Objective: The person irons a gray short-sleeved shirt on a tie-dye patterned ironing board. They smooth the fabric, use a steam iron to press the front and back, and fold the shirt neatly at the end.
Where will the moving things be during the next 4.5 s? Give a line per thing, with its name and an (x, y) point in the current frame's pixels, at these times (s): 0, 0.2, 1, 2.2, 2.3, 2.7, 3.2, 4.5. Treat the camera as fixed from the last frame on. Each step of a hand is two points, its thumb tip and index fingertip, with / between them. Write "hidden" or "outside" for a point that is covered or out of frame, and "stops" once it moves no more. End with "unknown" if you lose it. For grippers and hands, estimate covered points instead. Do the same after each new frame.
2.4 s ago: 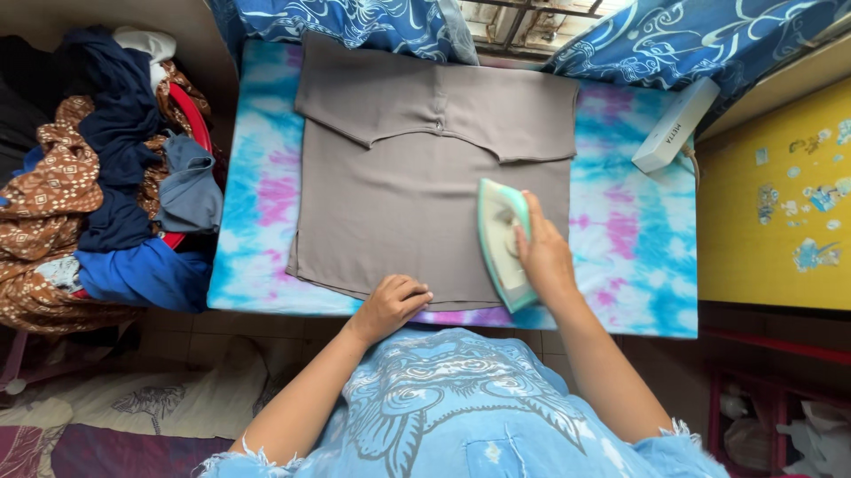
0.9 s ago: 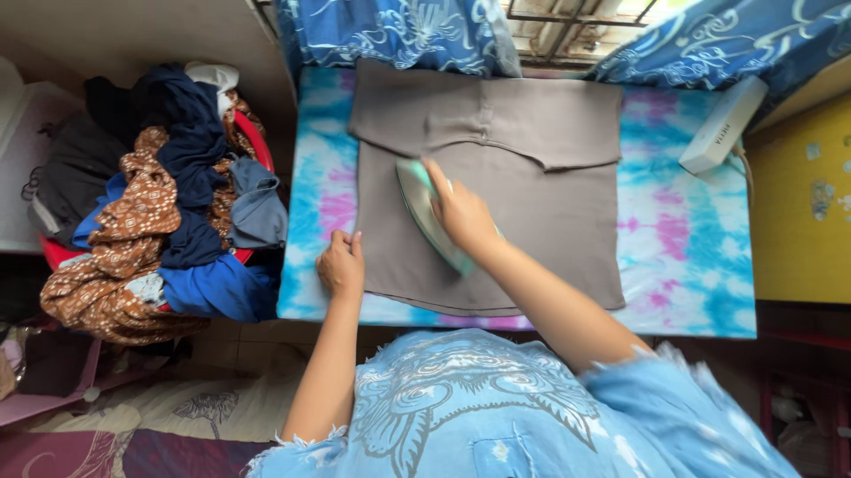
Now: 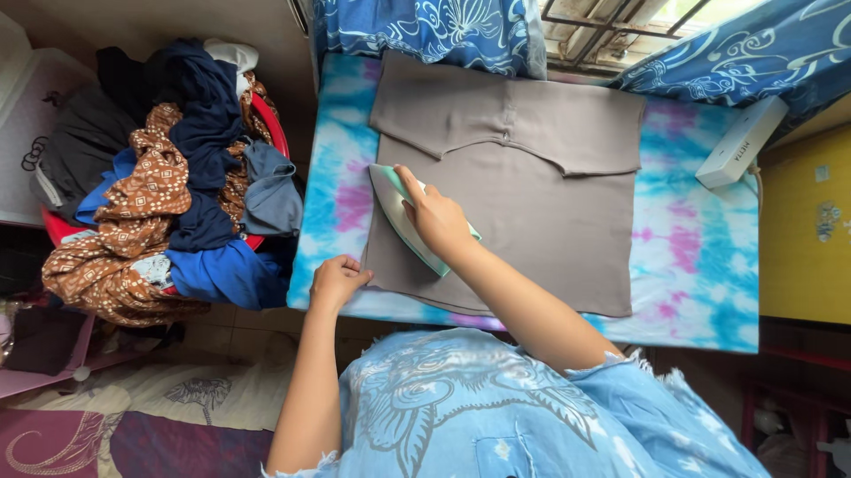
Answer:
mint green and white iron: (416, 220) (440, 259) (487, 234) (489, 236) (491, 238) (481, 257) (547, 233) (607, 248)
left hand: (372, 276)/(357, 272) (369, 275)/(357, 273) (408, 249)/(402, 220) (405, 249)/(396, 219) (406, 249)/(396, 219) (395, 249)/(391, 217) (401, 249)/(389, 217) (403, 250)/(392, 218)
right hand: (410, 211)/(402, 172) (435, 255)/(422, 219) (491, 232)/(497, 190) (486, 222)/(506, 183) (490, 225)/(499, 193) (470, 264)/(470, 231) (555, 210)/(575, 189) (623, 225)/(648, 214)

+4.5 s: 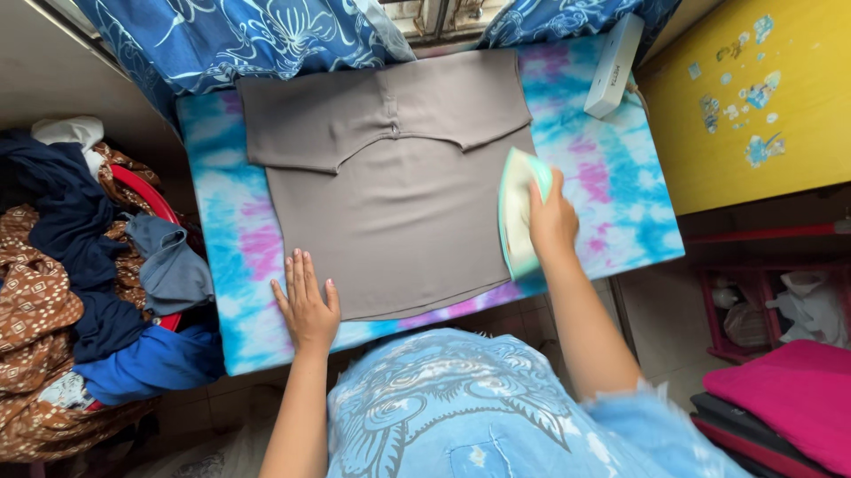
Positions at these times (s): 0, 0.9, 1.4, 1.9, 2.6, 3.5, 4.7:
mint green and white iron: (524, 212) (572, 249) (617, 195) (627, 190) stops
gray short-sleeved shirt: (396, 189) (396, 189) (396, 189) (419, 178) (424, 188) (503, 252) (412, 175)
left hand: (327, 283)/(303, 255) (328, 280)/(305, 250) (429, 177)/(441, 161) (482, 143)/(490, 140) (452, 94)/(456, 87) (285, 244)/(274, 233) (278, 85)/(255, 72)
right hand: (531, 186)/(551, 168) (589, 225)/(608, 205) (631, 167)/(648, 146) (424, 228)/(418, 194) (381, 206)/(384, 198) (751, 160)/(743, 150) (498, 59)/(512, 40)

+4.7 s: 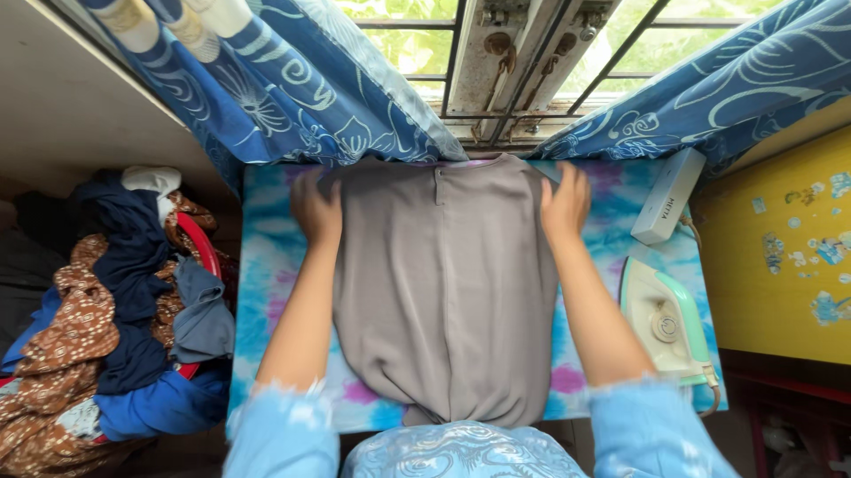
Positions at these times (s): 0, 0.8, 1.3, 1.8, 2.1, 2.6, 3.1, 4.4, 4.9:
mint green and white iron: (666, 323) (666, 323) (666, 323) (666, 323) (666, 323) (666, 323) (666, 323) (526, 292) (541, 300)
gray short-sleeved shirt: (444, 281) (442, 293) (439, 313) (440, 311) (440, 308) (445, 301) (447, 303) (438, 304) (438, 304)
left hand: (339, 187)/(321, 175) (342, 359)/(338, 370) (331, 416)/(331, 404) (317, 362)/(298, 370) (322, 296)/(311, 303) (321, 230)/(305, 213) (314, 190)/(306, 184) (461, 272)/(455, 232) (456, 267)/(453, 230)
right hand: (543, 187)/(559, 172) (570, 352)/(578, 353) (574, 400)/(574, 403) (575, 328)/(589, 329) (544, 284)/(556, 284) (563, 219)/(570, 205) (570, 191)/(579, 180) (536, 262)/(550, 238) (554, 264)/(570, 244)

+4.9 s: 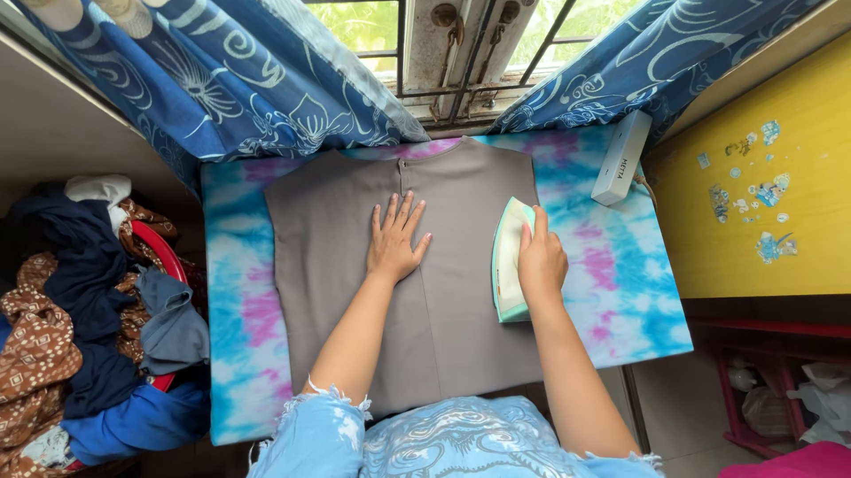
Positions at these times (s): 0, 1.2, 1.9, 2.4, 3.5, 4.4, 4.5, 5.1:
mint green and white iron: (516, 260) (473, 301) (455, 331) (452, 301) (490, 262) (533, 296) (538, 329) (475, 260)
left hand: (429, 235)/(422, 199) (369, 262)/(351, 236) (292, 296)/(274, 302) (284, 300)/(271, 297) (287, 306)/(276, 305) (282, 306)/(271, 305) stops
right hand: (524, 221)/(537, 200) (469, 267)/(478, 243) (450, 305)/(459, 279) (447, 278)/(457, 253) (491, 236)/(499, 212) (533, 275)/(546, 252) (535, 305)/(547, 280) (465, 236)/(472, 211)

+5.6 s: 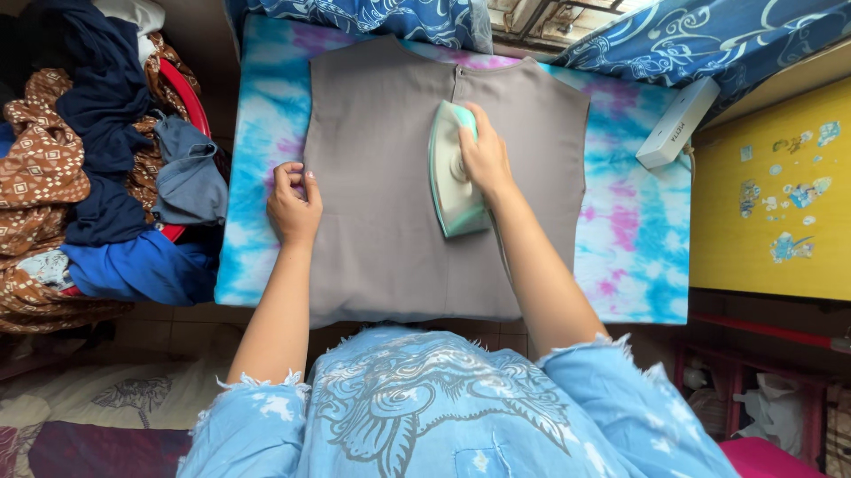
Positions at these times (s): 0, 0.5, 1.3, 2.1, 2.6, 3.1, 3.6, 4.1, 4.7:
mint green and white iron: (456, 170) (416, 191) (382, 110) (399, 133) (417, 136) (421, 137) (387, 156) (355, 148) (337, 207)
left hand: (309, 172)/(299, 168) (312, 173)/(296, 169) (305, 173)/(289, 170) (303, 173)/(288, 171) (304, 173)/(290, 171) (303, 172)/(288, 170) (302, 170)/(287, 169) (302, 168)/(289, 165) (298, 252)/(294, 265)
right hand: (466, 134)/(470, 109) (420, 154)/(431, 127) (372, 61)/(383, 37) (411, 83)/(427, 65) (434, 80)/(450, 67) (429, 79)/(440, 62) (381, 103)/(391, 83) (337, 99)/(347, 81) (322, 166)/(332, 145)

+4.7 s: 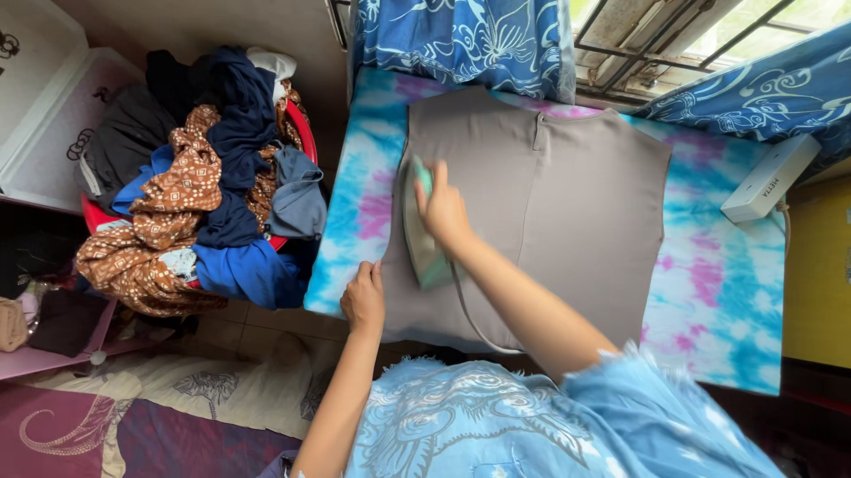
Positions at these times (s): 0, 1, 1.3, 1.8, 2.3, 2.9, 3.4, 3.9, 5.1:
mint green and white iron: (424, 223) (433, 225) (468, 274) (485, 259) (479, 207) (441, 238) (538, 246) (632, 275) (752, 292)
left hand: (381, 262)/(375, 274) (387, 342)/(382, 331) (384, 336)/(378, 341) (369, 333)/(367, 337) (401, 230)/(389, 231) (394, 229)/(388, 231) (392, 228)/(384, 231) (394, 230)/(387, 234) (430, 114)/(430, 85)
right hand: (416, 186)/(426, 168) (425, 188)/(443, 171) (469, 238)/(486, 218) (490, 228)/(508, 210) (472, 165)/(488, 148) (431, 208)/(447, 190) (547, 217)/(565, 203) (647, 247)/(664, 238) (662, 177)/(671, 157)

